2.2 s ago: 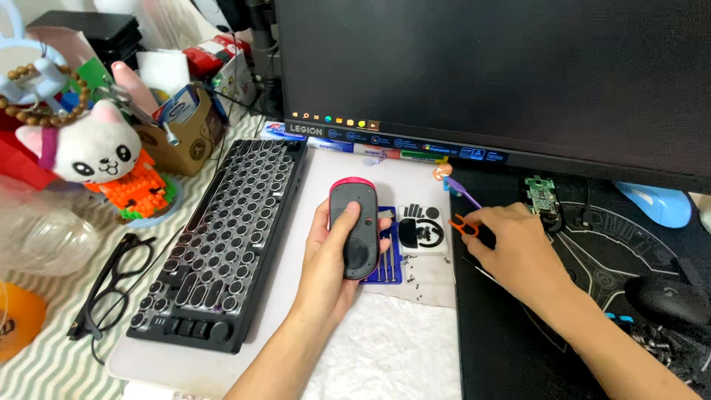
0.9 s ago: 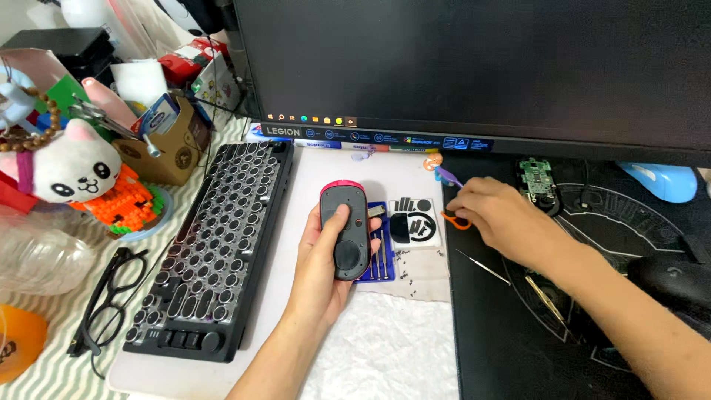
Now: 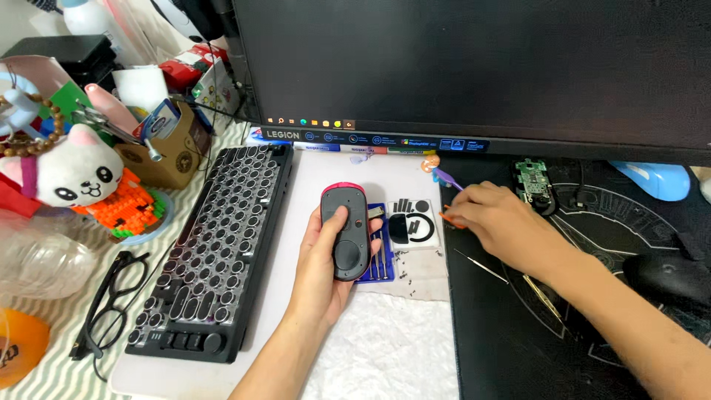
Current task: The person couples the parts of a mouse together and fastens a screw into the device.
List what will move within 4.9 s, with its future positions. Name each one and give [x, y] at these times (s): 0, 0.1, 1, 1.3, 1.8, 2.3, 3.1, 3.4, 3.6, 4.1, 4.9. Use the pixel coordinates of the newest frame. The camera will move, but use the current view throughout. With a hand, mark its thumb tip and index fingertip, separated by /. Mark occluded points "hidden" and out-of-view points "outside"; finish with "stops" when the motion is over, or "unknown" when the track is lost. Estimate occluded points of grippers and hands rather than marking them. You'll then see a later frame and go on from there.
pink and black computer mouse: [345, 232] [346, 232] [349, 232] [350, 232] [350, 234] [349, 234] [356, 233] [355, 232] [357, 233] [320, 219] [418, 268]
wide black mouse skate pad: [398, 229] [398, 229] [401, 226] [404, 226] [411, 231] [422, 243] [414, 248] [413, 249] [413, 245] [421, 241] [431, 245]
left hand: [344, 210]/[344, 200] [345, 211]/[345, 202] [343, 209]/[354, 205] [344, 210]/[355, 205] [344, 211]/[356, 206] [341, 210]/[354, 205] [337, 210]/[357, 205] [335, 208]/[362, 200] [338, 209]/[370, 202] [292, 203]/[329, 186] [411, 258]/[412, 212]
right hand: [465, 218]/[448, 220] [439, 223]/[431, 217] [398, 251]/[399, 217] [399, 253]/[404, 217] [399, 253]/[414, 225] [402, 263]/[418, 258] [425, 235]/[430, 242] [427, 236]/[437, 247] [428, 230]/[437, 245] [437, 227]/[442, 239] [450, 255]/[455, 245]

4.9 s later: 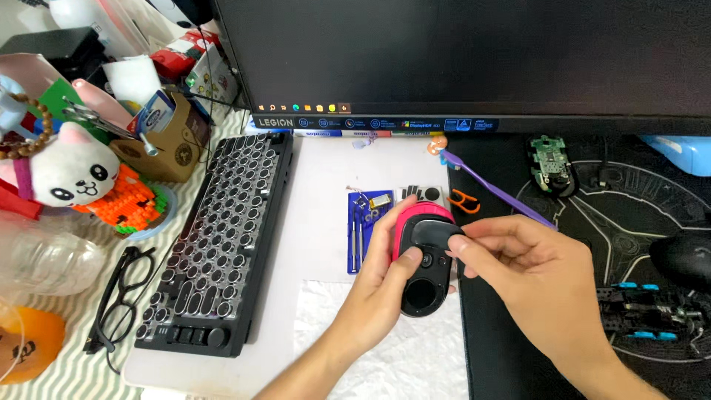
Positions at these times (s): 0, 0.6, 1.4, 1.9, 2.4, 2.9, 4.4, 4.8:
pink and black computer mouse: [422, 259] [429, 266] [420, 265] [425, 270] [417, 269] [356, 242] [382, 245] [383, 249]
wide black mouse skate pad: [437, 233] [437, 244] [422, 235] [428, 240] [426, 246] [345, 213] [381, 210] [385, 213]
curved black mouse skate strip: [428, 211] [428, 211] [428, 211] [428, 211] [428, 211] [428, 211] [434, 221] [441, 242]
left hand: [414, 249]/[415, 199] [422, 254]/[431, 213] [404, 240]/[413, 204] [413, 245]/[422, 208] [423, 250]/[426, 212] [354, 205]/[367, 184] [365, 200]/[414, 215] [369, 203]/[412, 215]
right hand: [456, 244]/[462, 233] [451, 248]/[461, 257] [467, 241]/[459, 252] [454, 246]/[449, 236] [439, 269]/[439, 250] [460, 234]/[455, 239] [474, 200]/[453, 205] [491, 238]/[467, 236]

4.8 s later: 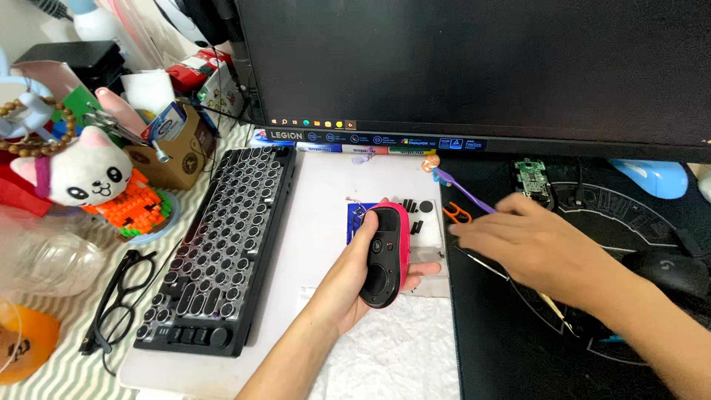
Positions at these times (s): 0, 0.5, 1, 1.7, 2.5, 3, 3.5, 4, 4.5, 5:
pink and black computer mouse: [383, 254] [398, 249] [408, 246] [413, 251] stops
wide black mouse skate pad: [386, 221] [391, 214] [403, 216] [407, 223] stops
curved black mouse skate strip: [437, 249] [451, 282] [432, 297] stops
left hand: [372, 211]/[410, 224] [365, 220]/[411, 210] [409, 299]/[392, 195] [415, 296]/[397, 199] [410, 283]/[403, 205] [425, 297]/[404, 204] [432, 304]/[411, 205] [432, 308]/[417, 217] [432, 313]/[412, 216] [433, 316]/[414, 217]
right hand: [482, 246]/[460, 244] [471, 268]/[463, 245] [454, 290]/[457, 279] [450, 289]/[450, 277] [452, 281]/[451, 274] [455, 282]/[451, 276] [457, 284]/[453, 281] [453, 286]/[451, 289] [455, 289]/[451, 287] [455, 295]/[450, 290]

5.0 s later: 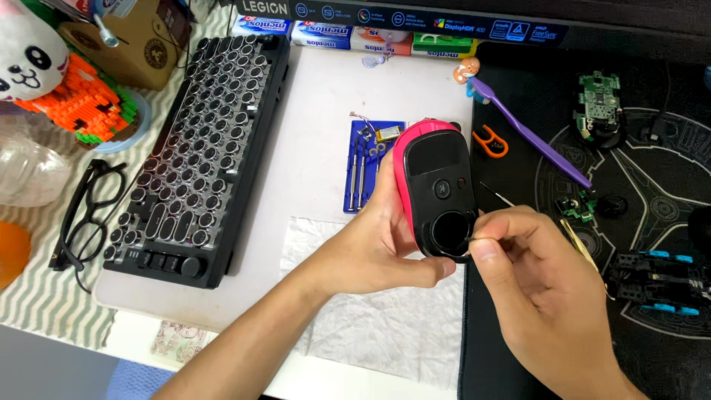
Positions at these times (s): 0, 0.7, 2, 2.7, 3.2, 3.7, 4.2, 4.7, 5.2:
pink and black computer mouse: [438, 190] [436, 192] [442, 200] [424, 194] [414, 194] [417, 193] [428, 201] [431, 203] [422, 200]
wide black mouse skate pad: [434, 152] [433, 152] [446, 170] [422, 160] [411, 166] [417, 154] [430, 164] [432, 171] [423, 167]
curved black mouse skate strip: [453, 254] [453, 257] [444, 260] [435, 262] [430, 259] [427, 263] [437, 269] [437, 269] [428, 266]
left hand: [452, 271]/[443, 139] [439, 267]/[444, 144] [457, 270]/[456, 143] [450, 235]/[440, 146] [442, 237]/[433, 136] [449, 228]/[441, 168] [449, 246]/[444, 140] [450, 250]/[441, 129] [444, 239]/[445, 165]
right hand: [484, 247]/[478, 240] [487, 236]/[481, 231] [479, 234]/[481, 216] [462, 260]/[490, 221] [455, 266]/[480, 233] [462, 254]/[485, 221] [461, 258]/[480, 213] [462, 257]/[477, 216] [453, 261]/[475, 218]

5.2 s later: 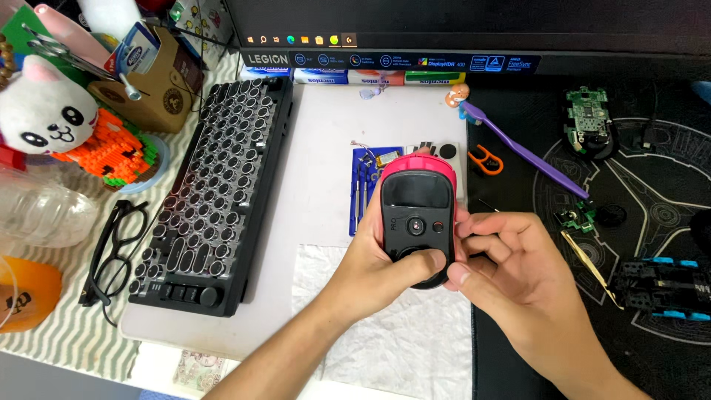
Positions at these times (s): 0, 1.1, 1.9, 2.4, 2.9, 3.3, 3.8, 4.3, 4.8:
pink and black computer mouse: [418, 221] [410, 214] [399, 208] [405, 205] [426, 209] [431, 219] [437, 222] [433, 217] [419, 213]
wide black mouse skate pad: [417, 190] [405, 180] [392, 171] [398, 172] [421, 172] [426, 180] [434, 185] [427, 180] [408, 177]
curved black mouse skate strip: [428, 283] [414, 263] [417, 270] [422, 252] [444, 272] [439, 284] [441, 284] [445, 277] [443, 273]
left hand: [441, 256]/[437, 187] [442, 262]/[427, 188] [429, 239]/[419, 186] [437, 256]/[419, 179] [436, 277]/[416, 162] [386, 188]/[461, 198] [389, 191]/[474, 203] [384, 192]/[468, 199] [368, 197]/[454, 189]
right hand: [453, 277]/[470, 235] [457, 275]/[472, 234] [456, 268]/[464, 238] [461, 266]/[467, 234] [475, 256]/[484, 221] [463, 276]/[463, 199] [452, 289]/[475, 184] [433, 285]/[478, 181] [420, 273]/[464, 183]

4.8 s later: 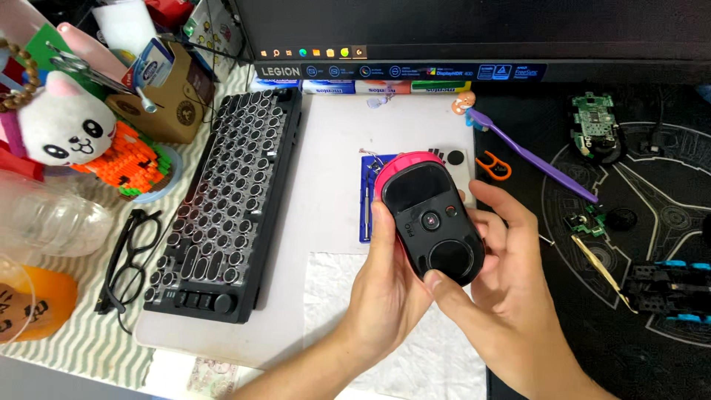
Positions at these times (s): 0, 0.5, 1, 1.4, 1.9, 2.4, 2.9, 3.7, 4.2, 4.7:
pink and black computer mouse: [429, 219] [417, 222] [416, 220] [419, 222] [420, 224] [434, 229] [461, 244] [480, 289] [453, 242] [457, 245]
wide black mouse skate pad: [417, 184] [401, 193] [401, 192] [402, 195] [402, 196] [421, 195] [461, 207] [500, 253] [455, 201] [467, 215]
curved black mouse skate strip: [453, 278] [451, 281] [451, 279] [455, 283] [455, 285] [459, 293] [470, 310] [466, 348] [449, 307] [448, 296]
left hand: [378, 204]/[462, 195] [363, 218]/[443, 186] [362, 218]/[437, 185] [363, 221]/[445, 188] [364, 222]/[449, 194] [378, 214]/[473, 206] [416, 215]/[494, 217] [463, 241]/[508, 229] [460, 290]/[461, 191] [474, 315]/[475, 196]
right hand: [431, 279]/[473, 189] [418, 277]/[467, 194] [420, 273]/[471, 198] [420, 275]/[472, 202] [420, 277]/[469, 209] [440, 294]/[486, 218] [473, 320]/[506, 240] [503, 337]/[516, 230] [499, 293]/[495, 199] [474, 310]/[455, 179]

